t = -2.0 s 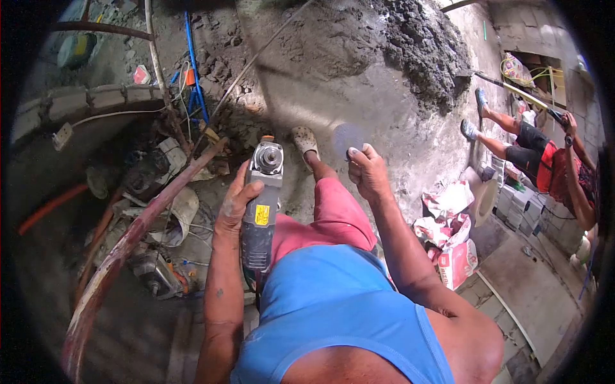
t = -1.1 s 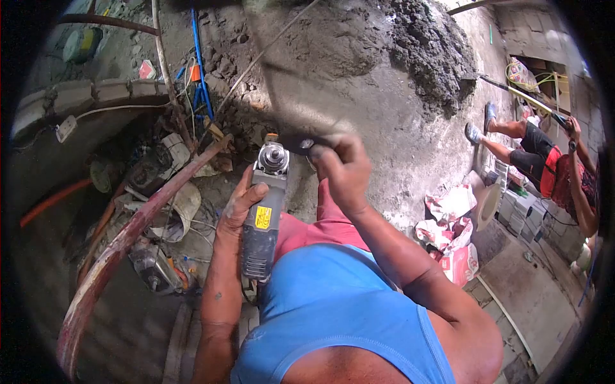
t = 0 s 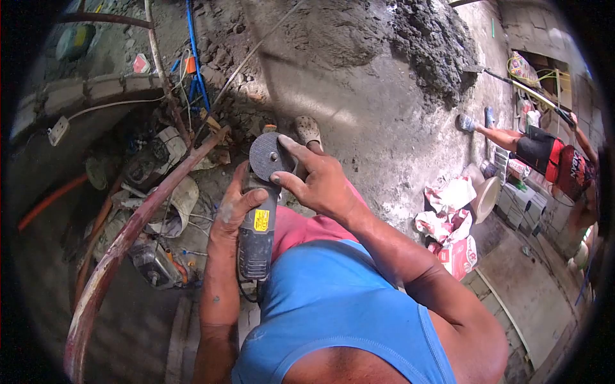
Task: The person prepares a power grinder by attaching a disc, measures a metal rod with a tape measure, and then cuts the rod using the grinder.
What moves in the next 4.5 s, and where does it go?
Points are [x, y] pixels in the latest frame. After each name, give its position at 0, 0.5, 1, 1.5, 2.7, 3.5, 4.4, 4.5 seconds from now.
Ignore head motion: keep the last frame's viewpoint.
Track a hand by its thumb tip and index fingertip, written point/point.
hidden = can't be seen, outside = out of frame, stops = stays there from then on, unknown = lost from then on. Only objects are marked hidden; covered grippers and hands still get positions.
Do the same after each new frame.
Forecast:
grey angle grinder: [259, 214] [263, 211] [261, 208] [265, 207] [263, 207] [268, 206] stops
black cutting disc: [273, 156] [276, 154] [273, 147] [278, 149] [272, 147] [284, 145] [288, 143] [289, 141]
left hand: [264, 193]/[260, 160] [273, 191]/[259, 155] [266, 186]/[261, 150] [273, 184]/[265, 151] [268, 183]/[270, 158] [275, 184]/[273, 148] stops
right hand: [278, 179]/[288, 140] [276, 173]/[290, 141] [289, 153]/[308, 123] [285, 162]/[287, 172] [317, 139]/[312, 153] [299, 150]/[297, 139] [298, 157]/[293, 133] [299, 157]/[294, 128]

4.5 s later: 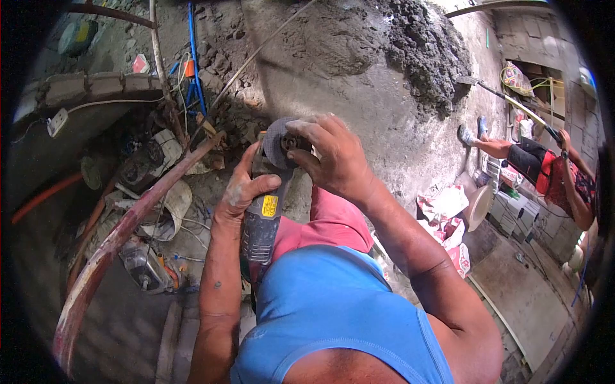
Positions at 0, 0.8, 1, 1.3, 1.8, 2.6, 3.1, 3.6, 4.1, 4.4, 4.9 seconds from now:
right hand: [298, 156]/[294, 128] [294, 157]/[295, 135] [292, 156]/[300, 137] [292, 156]/[302, 135] [294, 159]/[303, 136] [294, 167]/[306, 142] [300, 179]/[304, 153] [297, 159]/[299, 141] [295, 150]/[296, 133] [294, 152]/[298, 139] [285, 154]/[295, 139]

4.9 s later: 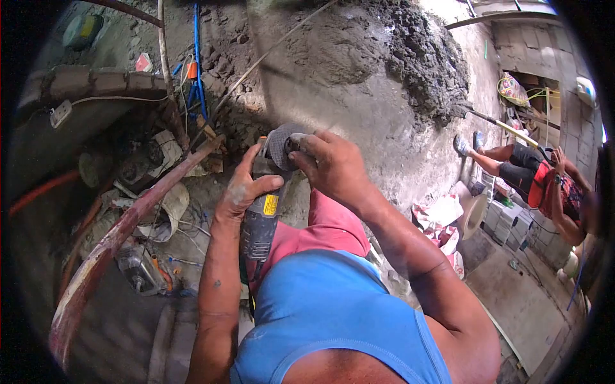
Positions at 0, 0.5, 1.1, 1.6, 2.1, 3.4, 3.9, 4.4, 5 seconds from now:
grey angle grinder: [265, 203] [265, 204] [261, 208] [258, 208] [256, 207] [241, 221] [241, 222] [225, 224] [219, 223]
black cutting disc: [289, 146] [289, 149] [287, 154] [285, 154] [277, 154] [234, 169] [230, 173] [226, 177] [213, 173]
metal lock nut: [292, 145] [292, 149] [287, 153] [287, 155] [280, 154] hidden hidden [228, 176] [213, 173]
left hand: [280, 180]/[273, 145] [281, 182]/[271, 147] [277, 187]/[269, 152] [274, 187]/[264, 150] [268, 186]/[257, 153] [242, 199]/[224, 179] [241, 198]/[221, 183] [223, 204]/[219, 185] [213, 203]/[210, 180]
right hand: [293, 157]/[303, 143] [296, 161]/[298, 144] [290, 164]/[297, 149] [285, 166]/[292, 155] [278, 163]/[286, 153] [223, 167]/[232, 158] [229, 161]/[234, 161] [239, 149]/[243, 155] [230, 168]/[237, 178]

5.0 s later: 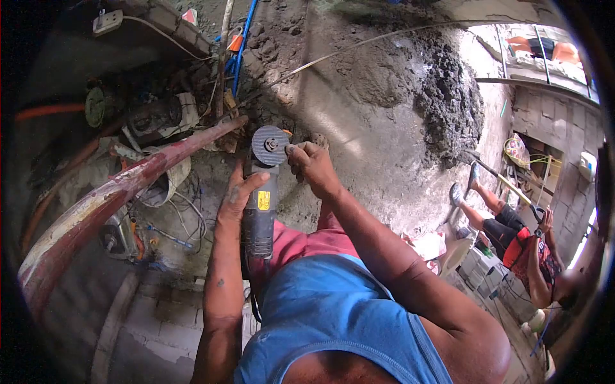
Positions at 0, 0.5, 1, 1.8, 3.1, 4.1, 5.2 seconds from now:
grey angle grinder: [260, 199] [261, 199] [262, 199] [273, 196] [329, 161] [309, 120] [313, 126]
black cutting disc: [270, 145] [278, 145] [278, 151] hidden [330, 131] hidden hidden
left hand: [266, 176]/[260, 152] [274, 174]/[259, 143] [276, 178]/[263, 149] [286, 170]/[265, 146] [268, 203]/[256, 201] [290, 195]/[283, 191] [279, 195]/[276, 192]
right hand: [290, 147]/[291, 158] [290, 137]/[299, 130] [281, 171]/[270, 132] [287, 131]/[285, 130] [325, 163]/[327, 167] [304, 127]/[311, 122] [282, 143]/[281, 138]

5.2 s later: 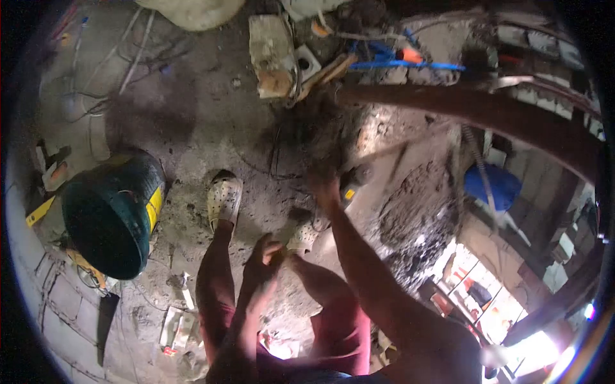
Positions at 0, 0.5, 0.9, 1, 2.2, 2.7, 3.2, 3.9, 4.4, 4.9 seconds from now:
orange tape measure with yellow blade: hidden [348, 306] [388, 326] [415, 342] [504, 74] [581, 213] [560, 213] [546, 169] [545, 180] [538, 193]
left hand: [282, 253]/[270, 234] [355, 382]/[357, 365] outside outside unknown
right hand: [316, 172]/[318, 163] [354, 363]/[348, 339] outside/[412, 379] [420, 383]/[421, 369] unknown

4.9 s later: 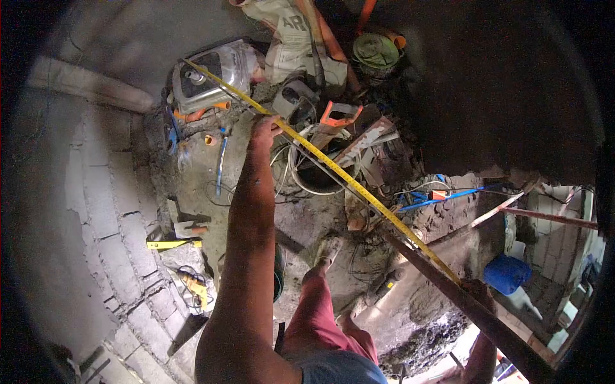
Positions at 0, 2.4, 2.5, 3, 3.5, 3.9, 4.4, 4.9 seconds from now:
orange tape measure with yellow blade: [467, 287] [474, 311] [474, 311] [474, 316] [475, 317] [471, 325] [471, 334] [460, 347]
left hand: [279, 117]/[279, 114] [313, 322]/[310, 313] [314, 339]/[308, 329] [343, 325]/[338, 314] [354, 334]/[347, 324] [412, 309]/[404, 299] [432, 257]/[432, 252] [438, 271]/[438, 267]

